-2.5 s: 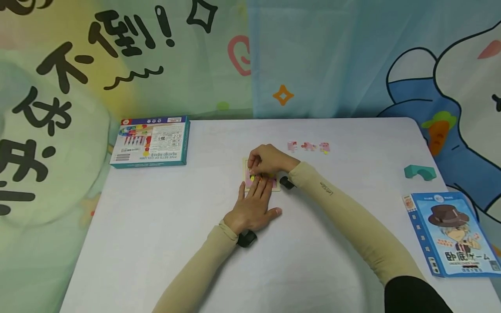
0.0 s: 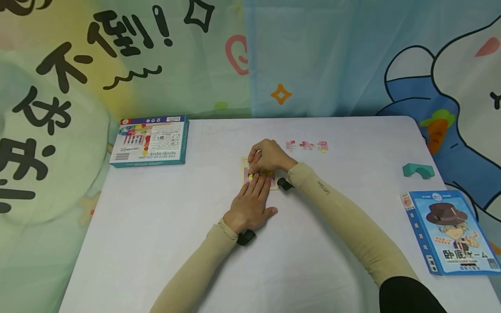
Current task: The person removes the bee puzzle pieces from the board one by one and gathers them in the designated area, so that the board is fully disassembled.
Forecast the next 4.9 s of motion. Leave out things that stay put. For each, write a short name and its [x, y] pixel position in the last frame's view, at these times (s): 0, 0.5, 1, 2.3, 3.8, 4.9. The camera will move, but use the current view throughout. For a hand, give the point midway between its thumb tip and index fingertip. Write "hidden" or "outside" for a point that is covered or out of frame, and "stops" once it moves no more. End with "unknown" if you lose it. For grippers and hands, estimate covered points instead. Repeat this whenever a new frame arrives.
pink edge puzzle piece with bee tail: [248, 170] [248, 169] [249, 169] [257, 158] [291, 161] [291, 161]
right hand: [255, 167] [254, 167] [254, 169] [264, 155] [300, 160] [300, 160]

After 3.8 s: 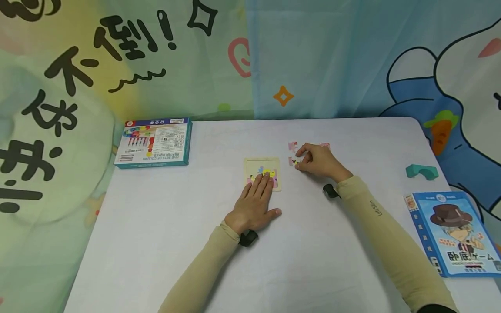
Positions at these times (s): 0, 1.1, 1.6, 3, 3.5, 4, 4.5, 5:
right hand: [302, 161] [302, 161] [302, 161] [268, 165] stops

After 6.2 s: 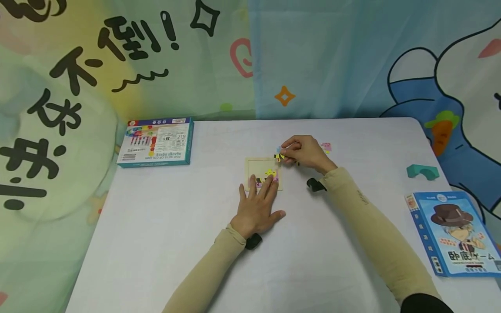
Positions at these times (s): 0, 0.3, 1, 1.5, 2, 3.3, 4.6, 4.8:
puzzle piece with bee stripes and blue wing: [279, 156] [290, 156] [310, 159] [313, 164] [313, 164] hidden [313, 162] [313, 162]
right hand: [287, 151] [297, 150] [316, 154] [320, 159] [321, 159] [306, 159] [278, 172] [278, 172]

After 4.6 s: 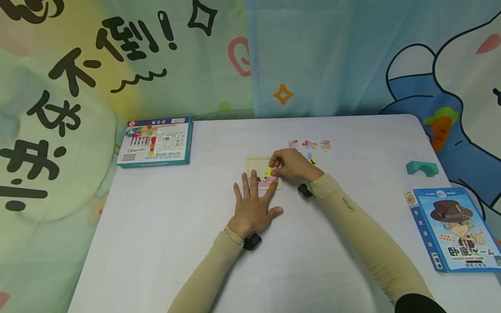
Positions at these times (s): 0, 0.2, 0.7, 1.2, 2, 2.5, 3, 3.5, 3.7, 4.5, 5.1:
puzzle piece with yellow bee head: [271, 171] [271, 171] [271, 172] [280, 161] [321, 153] [331, 160] [329, 161] stops
right hand: [277, 171] [277, 170] [279, 171] [287, 163] [328, 153] [336, 159] [336, 160] [336, 160] [336, 160] [335, 158] [299, 155]

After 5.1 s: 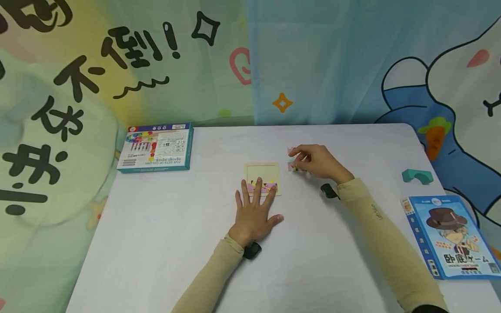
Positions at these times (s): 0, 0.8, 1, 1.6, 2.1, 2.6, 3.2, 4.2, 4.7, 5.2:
pink corner puzzle piece with yellow-black patch: [250, 186] [250, 186] [250, 186] [252, 186] [252, 187] [261, 174] [290, 166] [298, 185] stops
right hand: [298, 161] [266, 167] [261, 172] [257, 182] [256, 182] [265, 168] [292, 163] [302, 183] stops

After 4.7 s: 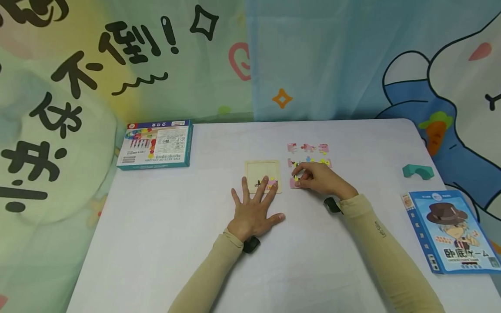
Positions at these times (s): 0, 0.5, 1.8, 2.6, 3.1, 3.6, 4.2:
right hand: [300, 179] [301, 181] [302, 178] [286, 177] [269, 179] [265, 185] [264, 184]

